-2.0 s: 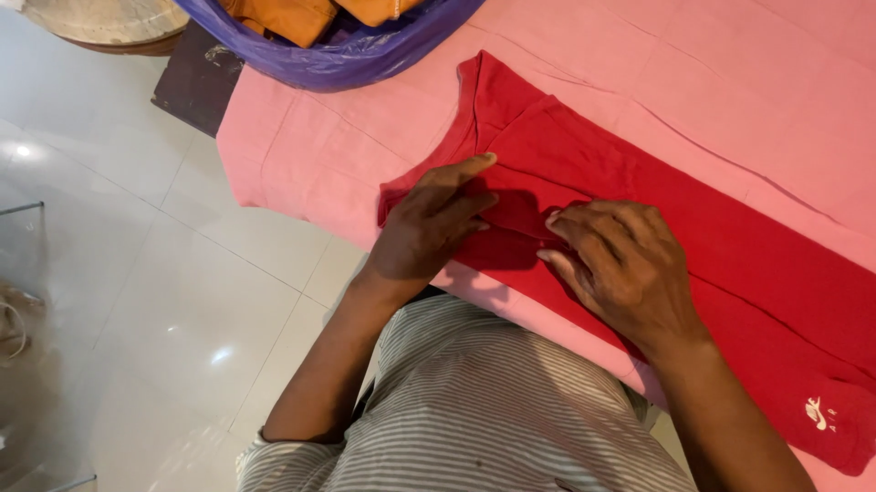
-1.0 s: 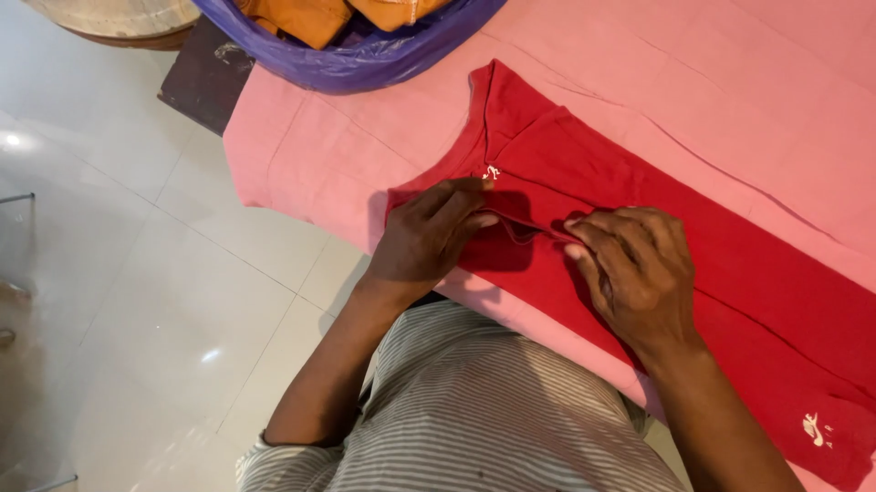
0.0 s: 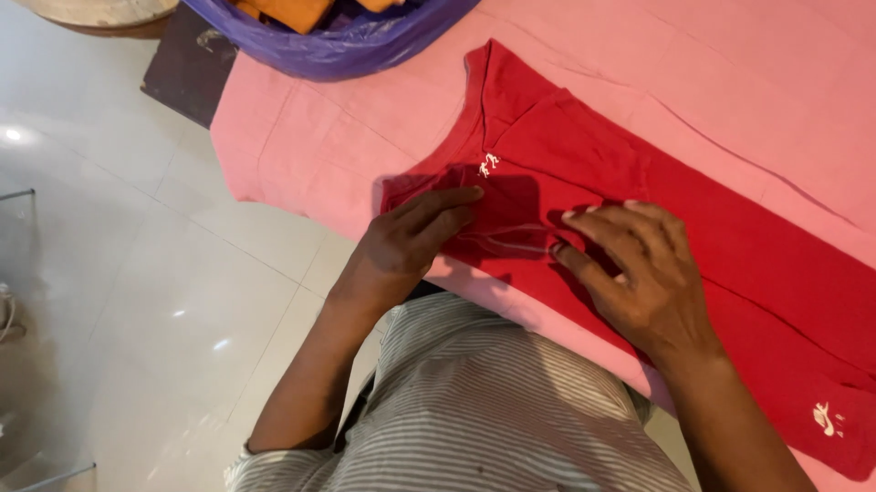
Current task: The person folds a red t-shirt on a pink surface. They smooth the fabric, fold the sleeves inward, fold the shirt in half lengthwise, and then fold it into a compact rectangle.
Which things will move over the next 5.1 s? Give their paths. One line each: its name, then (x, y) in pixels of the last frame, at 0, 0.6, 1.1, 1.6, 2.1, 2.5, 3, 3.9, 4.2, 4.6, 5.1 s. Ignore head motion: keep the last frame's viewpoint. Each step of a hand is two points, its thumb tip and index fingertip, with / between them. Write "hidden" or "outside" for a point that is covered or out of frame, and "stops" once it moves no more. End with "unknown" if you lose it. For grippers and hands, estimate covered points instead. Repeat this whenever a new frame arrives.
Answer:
red t-shirt: (650, 249) (642, 241) (653, 250) (659, 258) (668, 269) (672, 271) (674, 271) (666, 269) (674, 273) (647, 267) (637, 268)
left hand: (466, 226)/(466, 219) (476, 262)/(446, 246) (538, 290)/(541, 252) (517, 243)/(509, 202) (519, 215)/(511, 202) (552, 334)/(585, 254) (543, 157)/(580, 131) (526, 161)/(535, 154) (573, 280)/(628, 195) (568, 275)/(606, 183) (477, 58)/(498, 40)
right hand: (564, 246)/(570, 256) (552, 265)/(551, 272) (609, 277)/(600, 260) (782, 371)/(818, 372) (825, 382)/(856, 389) (678, 427)/(731, 374) (844, 363)/(865, 335) outside outside (863, 341)/outside (642, 298)/(651, 216)

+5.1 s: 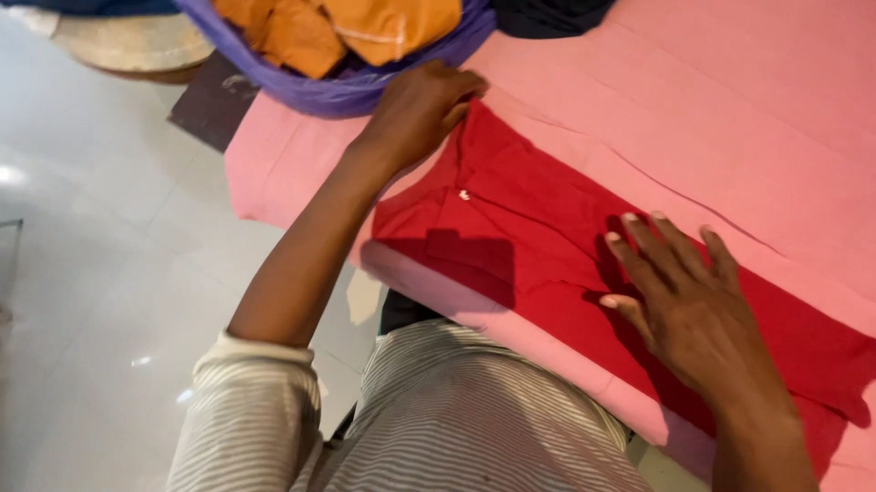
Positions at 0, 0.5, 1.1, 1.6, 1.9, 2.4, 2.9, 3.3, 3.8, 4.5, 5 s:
red t-shirt: (602, 280) (591, 269) (628, 278) (615, 292) (603, 288) (601, 284) (501, 223) (490, 210) (489, 210) (505, 209) (518, 206)
left hand: (466, 104)/(483, 91) (433, 95)/(447, 102) (548, 283)/(569, 198) (623, 397)/(687, 309) (706, 461)/(772, 426) (804, 449)/(872, 423) (440, 231)/(413, 192) (414, 228)/(382, 175) (400, 230)/(373, 198) (544, 292)/(544, 173) (521, 275)/(541, 175)
right hand: (607, 307)/(610, 234) (542, 282)/(546, 215) (649, 318)/(676, 247) (860, 395)/(868, 340) (873, 374)/(844, 341) (872, 344)/(837, 318) (487, 143)/(491, 81) (493, 87)/(483, 67) (471, 98)/(447, 92) (584, 217)/(589, 148) (543, 349)/(522, 263)

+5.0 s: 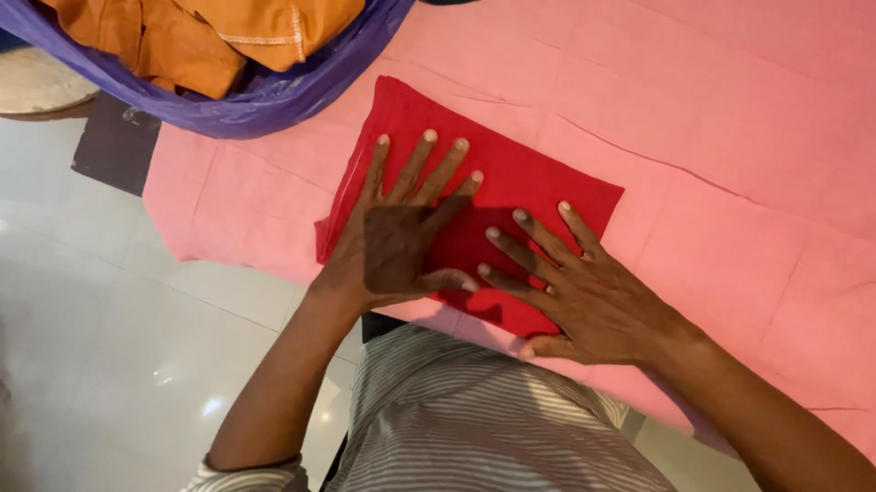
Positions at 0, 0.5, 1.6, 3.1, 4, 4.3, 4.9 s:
red t-shirt: (463, 212) (468, 217) (533, 230) (490, 219) (503, 220) stops
left hand: (477, 287)/(481, 175) (349, 284)/(391, 245) (516, 310)/(521, 222) (399, 316)/(403, 245) (396, 273)/(380, 279) (399, 280)/(361, 195) (459, 317)/(459, 246)
right hand: (514, 358)/(477, 273) (559, 309)/(537, 276) (559, 264)/(544, 195) (417, 298)/(402, 280) (414, 271)/(413, 249) (417, 266)/(413, 255) (497, 257)/(489, 204)

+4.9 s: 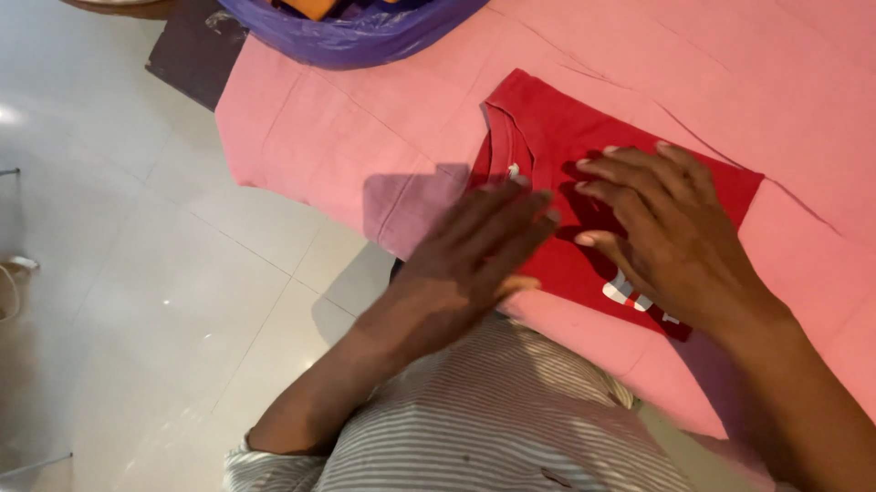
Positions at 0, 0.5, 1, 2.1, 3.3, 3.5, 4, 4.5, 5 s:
red t-shirt: (600, 202) (602, 209) (602, 206) (600, 207) (588, 214) (585, 214) (588, 211) (591, 207) (602, 215)
left hand: (539, 289)/(552, 218) (566, 286)/(606, 211) (659, 336)/(710, 257) (539, 118)/(516, 62) (475, 281)/(473, 226) (472, 277)/(476, 221) (470, 273)/(455, 261) (466, 244)/(456, 158) (535, 247)/(560, 202)
right hand: (579, 237)/(583, 182) (631, 235)/(659, 149) (728, 193)/(734, 117) (629, 182)/(638, 121) (522, 94)/(511, 91) (517, 85)/(517, 84) (522, 83)/(515, 83) (521, 84)/(517, 83) (588, 99)/(552, 76)

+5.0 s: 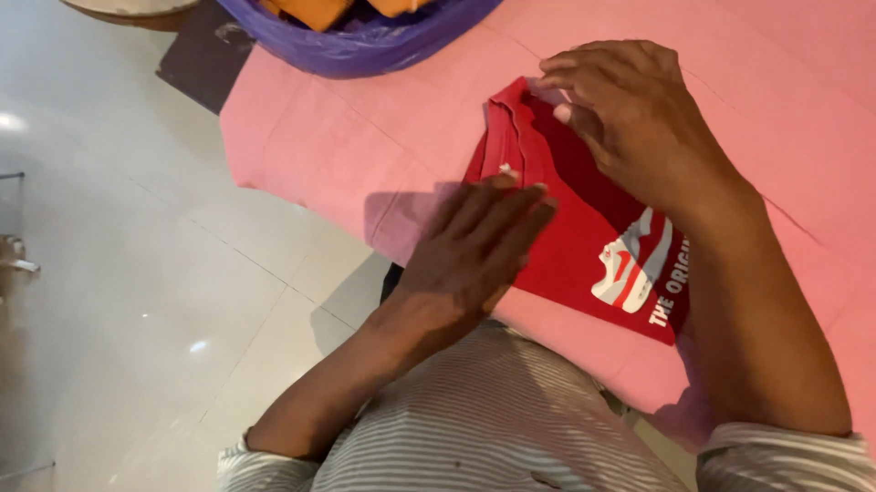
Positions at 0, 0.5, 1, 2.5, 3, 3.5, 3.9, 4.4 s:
red t-shirt: (589, 219) (588, 218) (596, 217) (570, 188) (524, 165) (525, 163) (521, 158) (517, 160)
left hand: (525, 249)/(549, 205) (601, 290)/(615, 206) (602, 300)/(616, 183) (436, 210)/(437, 212) (541, 237)/(537, 140) (526, 283)/(549, 159) (534, 293)/(546, 208) (496, 282)/(495, 188)
right hand: (576, 110)/(542, 88) (644, 210)/(639, 135) (631, 330)/(629, 245) (653, 135)/(712, 64) (538, 135)/(542, 66) (539, 95)/(552, 29) (545, 192)/(540, 121) (556, 276)/(547, 200)

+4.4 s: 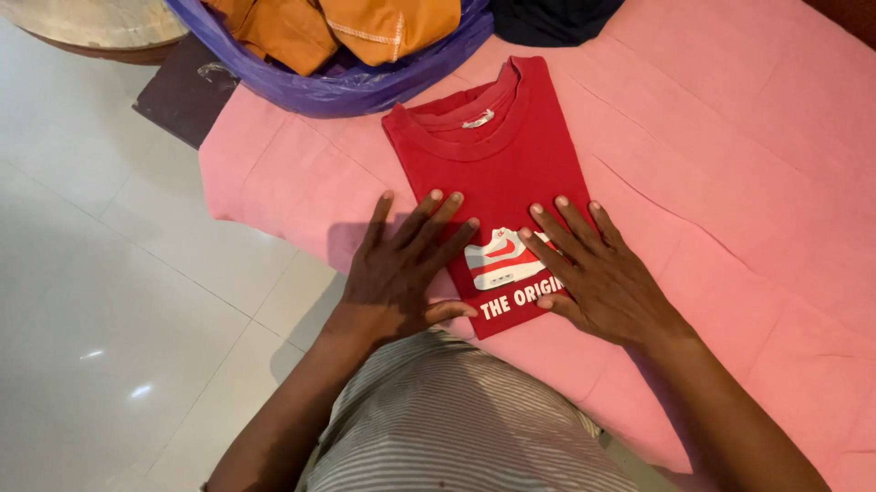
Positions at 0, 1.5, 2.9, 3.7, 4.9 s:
left hand: (478, 310)/(476, 220) (386, 132)/(367, 67) (407, 112)/(362, 62) (503, 293)/(518, 178) (475, 252)/(477, 155)
right hand: (533, 303)/(523, 232) (439, 168)/(437, 113) (422, 120)/(422, 108) (509, 138)/(529, 64) (529, 216)/(537, 150)

